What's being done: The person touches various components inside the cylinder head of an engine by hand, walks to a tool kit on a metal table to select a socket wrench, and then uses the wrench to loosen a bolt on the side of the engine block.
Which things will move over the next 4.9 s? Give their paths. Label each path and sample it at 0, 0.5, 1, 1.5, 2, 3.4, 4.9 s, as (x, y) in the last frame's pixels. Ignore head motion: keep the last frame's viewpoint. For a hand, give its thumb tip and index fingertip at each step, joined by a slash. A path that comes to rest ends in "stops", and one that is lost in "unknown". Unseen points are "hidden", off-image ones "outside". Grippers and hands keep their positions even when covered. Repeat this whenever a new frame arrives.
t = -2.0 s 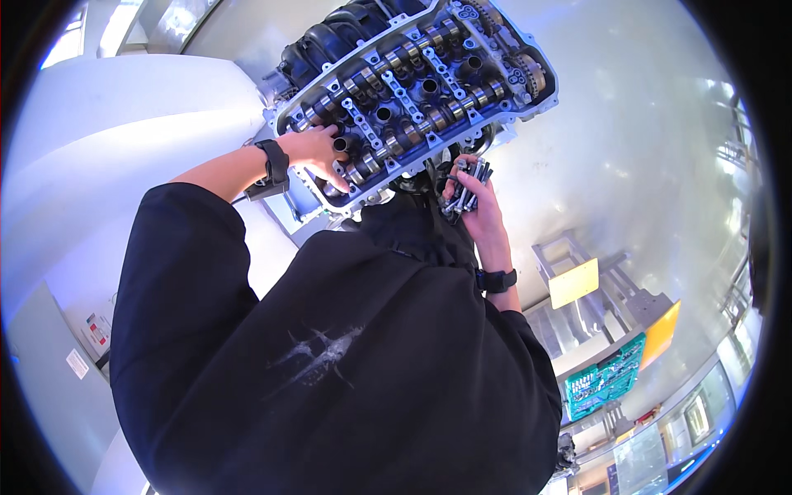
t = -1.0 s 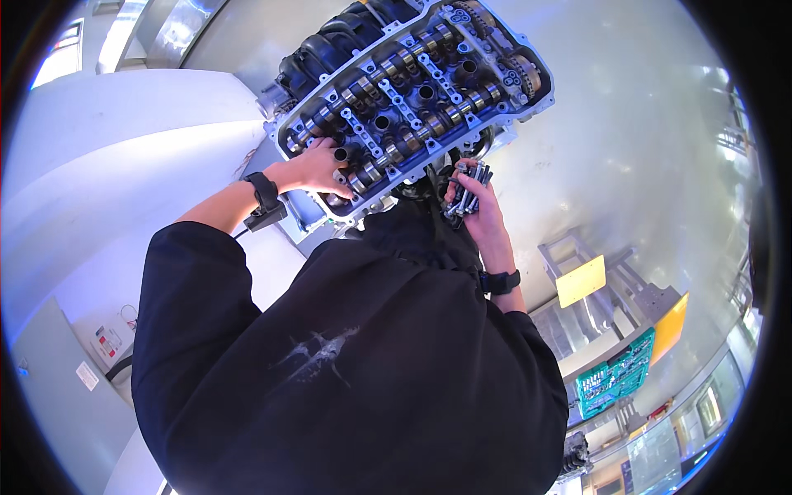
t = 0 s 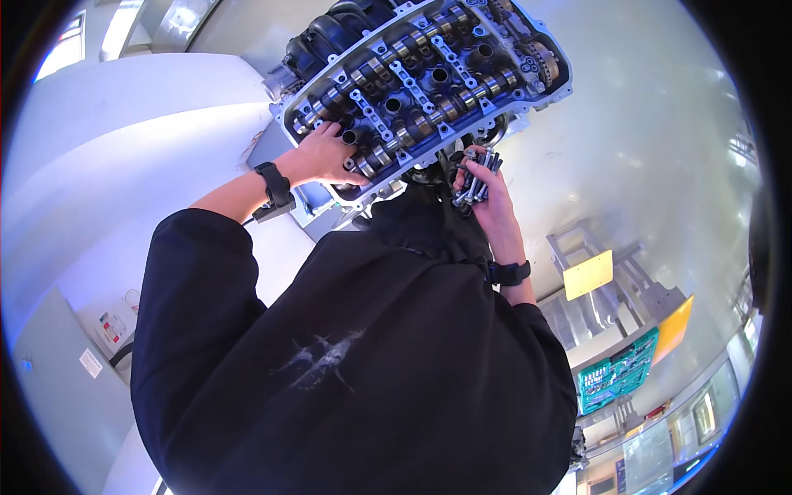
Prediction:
left hand: (359, 183)/(351, 149) (340, 169)/(349, 149) (343, 175)/(345, 159) (361, 176)/(361, 155) (359, 169)/(364, 150) stops

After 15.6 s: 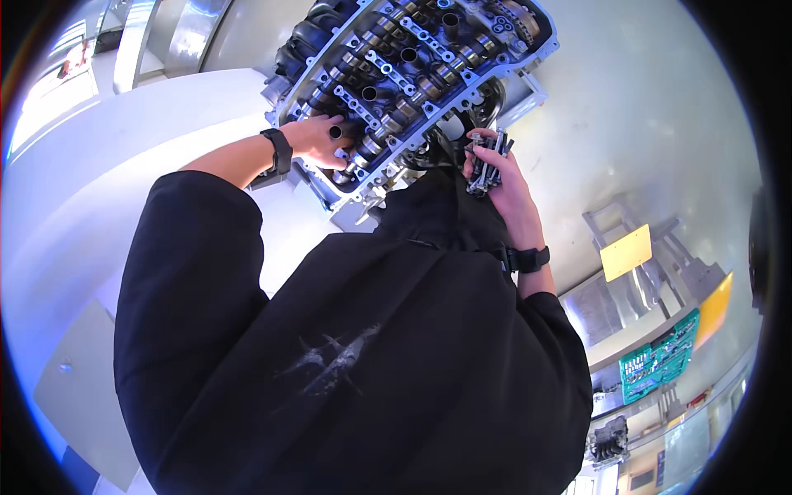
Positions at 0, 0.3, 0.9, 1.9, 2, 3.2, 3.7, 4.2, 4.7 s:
bunch of metal bolts: (488, 163) (486, 162) (478, 156) (425, 116) (418, 116) (406, 138) (408, 130) stops
left hand: (343, 163)/(350, 140) (345, 166)/(350, 143) (342, 164)/(351, 143) (331, 164)/(347, 145) (332, 164)/(348, 145) (326, 168)/(349, 150) (326, 170)/(344, 151) (322, 169)/(343, 150) (329, 170)/(348, 154)
right hand: (479, 148)/(471, 134) (478, 147)/(470, 132) (469, 141)/(463, 126) (419, 119)/(412, 104) (408, 124)/(401, 105) (387, 139)/(381, 125) (390, 128)/(382, 115) (391, 122)/(382, 109) (392, 122)/(385, 110)

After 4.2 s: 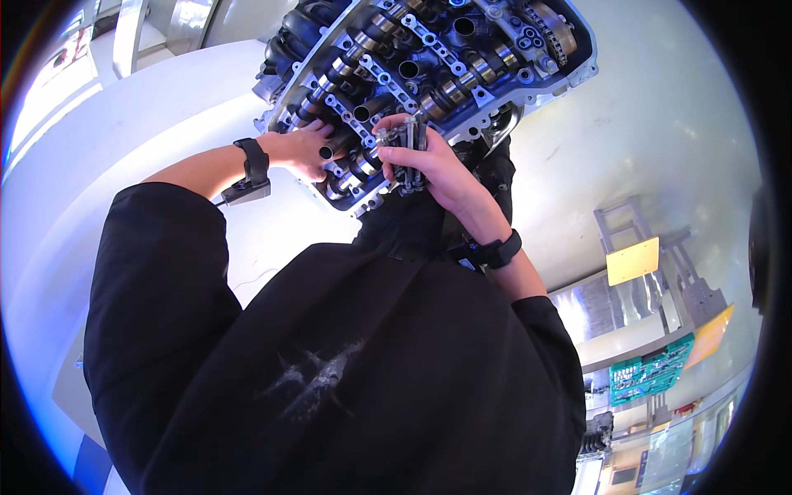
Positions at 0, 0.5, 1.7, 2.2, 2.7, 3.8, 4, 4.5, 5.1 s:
bunch of metal bolts: (406, 152) (380, 157) (430, 315) (488, 396) (505, 393) (530, 342) (531, 342) (541, 340) (541, 340)
left hand: (319, 175)/(341, 152) (325, 177)/(346, 156) (363, 205)/(375, 195) (423, 268)/(431, 268) (503, 292)/(506, 286) (540, 263)/(539, 259) (532, 258)/(532, 253) (526, 255)/(525, 250) (493, 296)/(492, 292)
right hand: (384, 152)/(377, 129) (384, 151)/(380, 131) (485, 253)/(497, 234) (515, 315)/(518, 310) (510, 339)/(509, 338) (514, 321)/(515, 324) (519, 324)/(519, 328) (524, 318)/(523, 329) (513, 324)/(512, 320)

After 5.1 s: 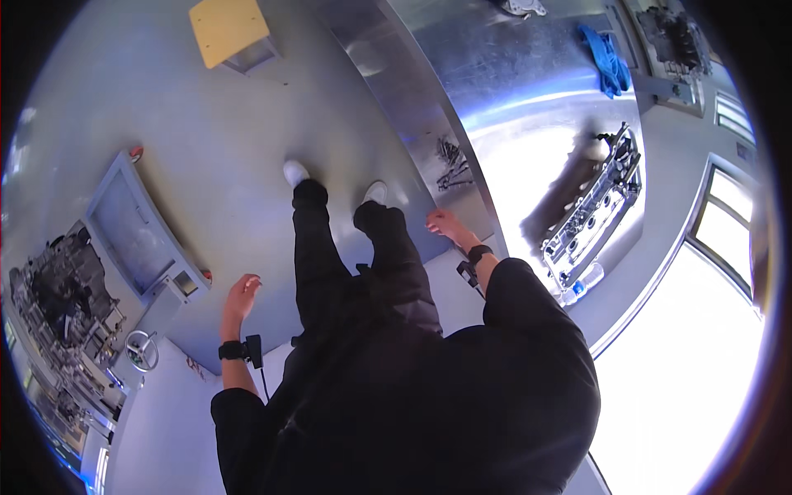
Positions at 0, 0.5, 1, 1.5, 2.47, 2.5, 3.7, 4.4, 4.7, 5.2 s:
left hand: (253, 279)/(255, 279) (218, 317)/(216, 314) (176, 355)/(172, 351) (132, 371)/(128, 368) (78, 372)/(76, 365) (78, 374)/(75, 366) (83, 372)/(90, 374) stops
right hand: (428, 216)/(426, 214) (390, 206)/(389, 208) (184, 245)/(186, 243) (94, 291)/(95, 289) (72, 375)/(69, 372) (73, 374)/(69, 371) (73, 362)/(72, 356) (58, 362)/(61, 366) (64, 350)/(73, 357) (67, 357)/(71, 352)

